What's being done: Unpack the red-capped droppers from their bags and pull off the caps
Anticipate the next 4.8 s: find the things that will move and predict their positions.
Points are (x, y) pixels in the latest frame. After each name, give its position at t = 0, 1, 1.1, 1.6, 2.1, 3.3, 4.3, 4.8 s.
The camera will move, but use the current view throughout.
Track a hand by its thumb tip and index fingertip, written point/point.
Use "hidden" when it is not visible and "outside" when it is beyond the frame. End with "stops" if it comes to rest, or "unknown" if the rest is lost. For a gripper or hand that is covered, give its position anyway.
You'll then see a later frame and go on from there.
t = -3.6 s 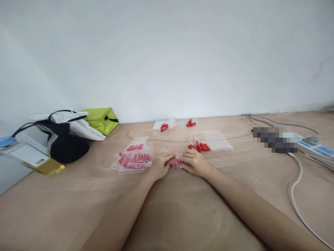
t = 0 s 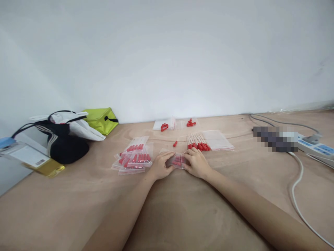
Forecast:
red-capped dropper: hidden (199, 149) (205, 144) (202, 139) (202, 145) hidden hidden hidden
red-capped dropper: hidden hidden (177, 162) (177, 162) (176, 162) (203, 153) (206, 144) (207, 145)
left hand: (175, 166)/(177, 154) (176, 167)/(176, 155) (176, 167)/(177, 155) (176, 167)/(178, 155) (176, 167)/(177, 155) (176, 162)/(179, 154) (186, 174)/(189, 163) (180, 163)/(183, 160)
right hand: (182, 164)/(182, 159) (204, 151)/(203, 148) (212, 145)/(211, 142) (202, 142)/(203, 140) (196, 146)/(198, 146) (207, 154)/(208, 153) (208, 145)/(209, 147) (195, 165)/(191, 167)

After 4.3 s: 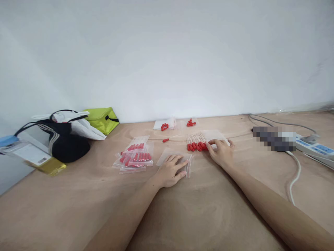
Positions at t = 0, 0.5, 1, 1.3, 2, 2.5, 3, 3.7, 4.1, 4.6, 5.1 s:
clear zip bag: (176, 161) (179, 163) (223, 133) (237, 130) (223, 133) (220, 138) stops
clear zip bag: hidden hidden hidden hidden hidden (138, 144) (138, 145) (164, 148) (172, 152) stops
red-capped dropper: (168, 139) (168, 139) (168, 139) (171, 139) (184, 142) (185, 146) hidden hidden hidden hidden hidden
left hand: (186, 173)/(190, 162) (180, 162)/(183, 159) (166, 142)/(167, 136) (168, 141)/(170, 138) (184, 145)/(184, 143) (184, 148)/(183, 146) (139, 154)/(140, 146) (170, 156)/(168, 158) (179, 166)/(177, 165) (175, 162)/(175, 166) (173, 160)/(173, 164)
right hand: (208, 145)/(209, 146) (195, 164)/(191, 165) (232, 134)/(232, 133) (246, 133)/(245, 132) (232, 135)/(234, 136) (233, 139)/(233, 139) (200, 158)/(196, 157) (194, 161)/(190, 161) (184, 160)/(182, 160) (185, 162)/(183, 160) (181, 162)/(179, 164)

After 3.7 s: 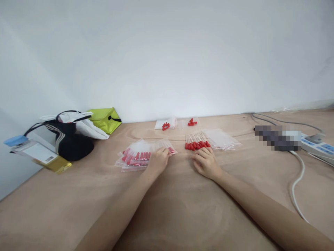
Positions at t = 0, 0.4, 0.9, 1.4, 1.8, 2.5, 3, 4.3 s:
clear zip bag: (165, 147) (172, 151) (172, 151) (172, 151) (170, 153) (173, 158) (174, 163) (177, 164)
left hand: (171, 155)/(169, 157) (179, 165)/(177, 164) (176, 161)/(176, 165) (174, 159)/(174, 163) (168, 155)/(168, 158) (175, 165)/(176, 154) (177, 168)/(177, 158) (177, 170)/(177, 158)
right hand: (194, 160)/(190, 160) (184, 159)/(183, 160) (185, 161)/(183, 159) (181, 161)/(180, 163) (182, 164)/(180, 166) (189, 162)/(182, 156) (184, 164)/(183, 162) (185, 169)/(186, 161)

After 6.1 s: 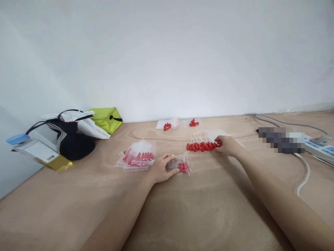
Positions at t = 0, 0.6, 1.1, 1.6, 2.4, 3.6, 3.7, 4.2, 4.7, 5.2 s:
clear zip bag: (178, 165) (178, 163) (177, 163) (178, 161) (180, 162) (181, 171) (181, 171) (181, 173) (181, 179) (208, 129)
bunch of red-capped droppers: (181, 167) (180, 165) (181, 164) (184, 158) (201, 151) (179, 148) (179, 148) (184, 145) stops
left hand: (178, 170)/(178, 160) (178, 168)/(178, 158) (178, 168)/(179, 158) (178, 169)/(179, 156) (179, 170)/(179, 156) (178, 154)/(181, 146) (178, 154)/(181, 145) (181, 153)/(183, 144) (179, 152)/(178, 143) (166, 142)/(166, 136)
right hand: (217, 147)/(215, 143) (189, 167)/(182, 165) (185, 169)/(182, 166) (186, 160)/(185, 158) (202, 155)/(202, 153) (183, 150)/(180, 149) (183, 150)/(180, 148) (186, 165)/(190, 163) (191, 180)/(193, 167) (217, 134)/(222, 135)

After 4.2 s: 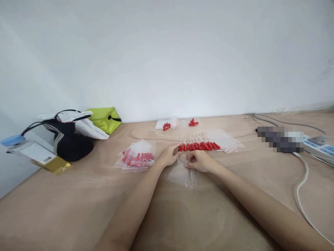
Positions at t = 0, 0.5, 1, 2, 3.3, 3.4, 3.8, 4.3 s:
clear zip bag: (182, 174) (182, 180) (208, 129) (227, 139) stops
clear zip bag: hidden (142, 150) (148, 152) (161, 156) (168, 158) stops
left hand: (181, 153)/(183, 144) (179, 152)/(178, 143) (166, 143)/(166, 136) (163, 169)/(163, 171) (177, 169)/(176, 173) (177, 169)/(178, 172) (177, 169)/(179, 173) (171, 167)/(173, 170)
right hand: (186, 165)/(190, 163) (191, 180)/(193, 167) (217, 134)/(222, 135) (189, 166)/(189, 165) (181, 168)/(180, 170) (182, 168)/(180, 170) (182, 169)/(179, 171) (179, 173)/(175, 175)

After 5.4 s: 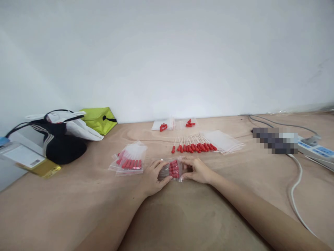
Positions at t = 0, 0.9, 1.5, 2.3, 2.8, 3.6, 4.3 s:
bunch of red-capped droppers: (173, 169) (173, 170) (174, 171) (180, 168) (188, 164) (200, 165) (204, 154)
red-capped dropper: hidden hidden hidden hidden hidden (179, 166) (187, 160)
left hand: (170, 176)/(170, 164) (170, 177)/(170, 167) (170, 176)/(169, 171) (170, 177)/(168, 171) (169, 176)/(168, 170) (172, 174)/(172, 169) (173, 170)/(173, 167)
right hand: (180, 179)/(176, 164) (179, 181)/(183, 165) (178, 175)/(177, 171) (184, 171)/(185, 170) (194, 167)/(195, 164) (205, 170)/(209, 164) (212, 159)/(217, 155)

